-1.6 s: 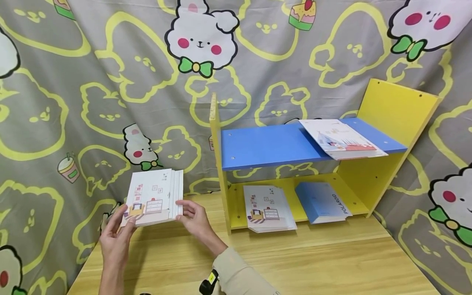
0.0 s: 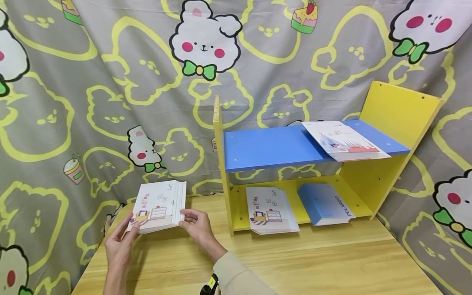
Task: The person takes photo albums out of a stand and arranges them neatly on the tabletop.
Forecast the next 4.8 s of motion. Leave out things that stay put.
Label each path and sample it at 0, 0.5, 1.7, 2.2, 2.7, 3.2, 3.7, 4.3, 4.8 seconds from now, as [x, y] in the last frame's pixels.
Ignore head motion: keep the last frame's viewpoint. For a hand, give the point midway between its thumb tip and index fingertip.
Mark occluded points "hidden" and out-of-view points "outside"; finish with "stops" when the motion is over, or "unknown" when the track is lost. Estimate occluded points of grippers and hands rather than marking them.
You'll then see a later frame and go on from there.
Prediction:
white photo album with yellow furniture illustration: [158, 206] [158, 208] [159, 214] [160, 215] [158, 217] [159, 220] stops
left hand: [132, 220] [133, 221] [133, 226] [132, 227] [131, 229] [131, 230] [131, 230] [131, 233] [132, 237]
right hand: [178, 220] [178, 222] [178, 227] [177, 229] [176, 231] [173, 233] [173, 235] stops

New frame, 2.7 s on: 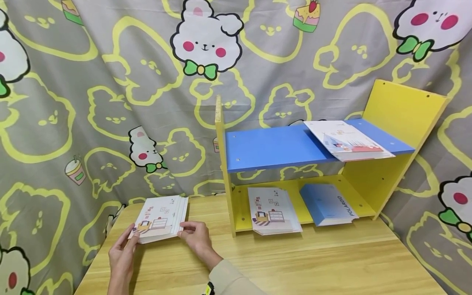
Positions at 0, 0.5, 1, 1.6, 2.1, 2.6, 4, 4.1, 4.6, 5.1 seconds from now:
right hand: [177, 232] [175, 233] [175, 236] [175, 239] [177, 239] [180, 239] [186, 233] [187, 232] [187, 227] [191, 225]

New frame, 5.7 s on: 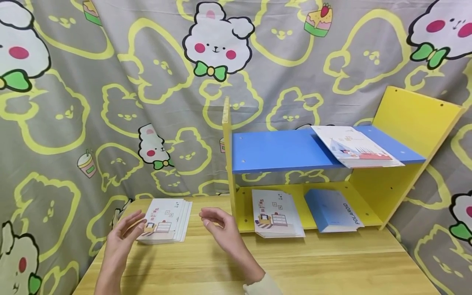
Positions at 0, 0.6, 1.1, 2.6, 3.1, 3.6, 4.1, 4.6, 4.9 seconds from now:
left hand: [140, 218] [140, 216] [141, 214] [160, 212] [174, 210] [187, 207] [199, 205] [208, 203] [215, 203]
right hand: [201, 217] [210, 213] [211, 213] [224, 206] [232, 204] [238, 203] [248, 199] [255, 198] [261, 198]

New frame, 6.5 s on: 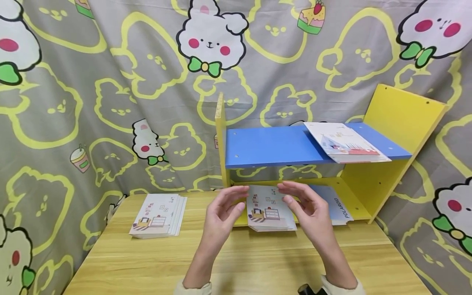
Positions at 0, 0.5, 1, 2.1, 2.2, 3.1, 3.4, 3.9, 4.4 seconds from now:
left hand: [244, 197] [256, 198] [265, 194] [285, 189] [287, 189] [302, 181] [308, 178] [315, 174] [320, 168]
right hand: [285, 191] [298, 192] [310, 191] [336, 191] [338, 191] [357, 187] [360, 186] [369, 184] [371, 178]

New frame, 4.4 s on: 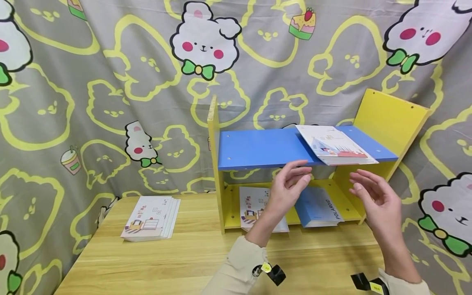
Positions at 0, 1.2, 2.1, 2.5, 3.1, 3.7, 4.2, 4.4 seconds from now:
left hand: [310, 170] [315, 151] [319, 147] [321, 145] [320, 145] [320, 148] [319, 153] [320, 154]
right hand: [359, 179] [368, 162] [365, 154] [364, 152] [362, 151] [362, 153] [363, 157] [363, 159]

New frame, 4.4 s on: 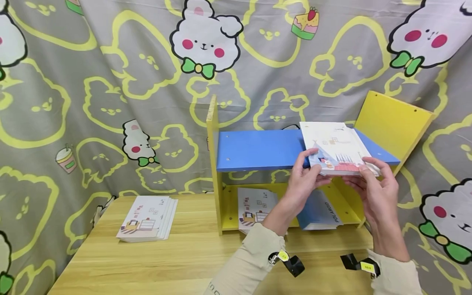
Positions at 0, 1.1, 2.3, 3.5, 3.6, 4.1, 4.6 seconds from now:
white photo album with blue tent illustration: [337, 148] [336, 153] [336, 166] [336, 174] [336, 175] [330, 182] [324, 185]
left hand: [322, 157] [320, 166] [317, 179] [313, 192] [312, 194] [304, 200] [298, 203]
right hand: [366, 162] [362, 173] [360, 188] [362, 198] [363, 199] [356, 204] [349, 206]

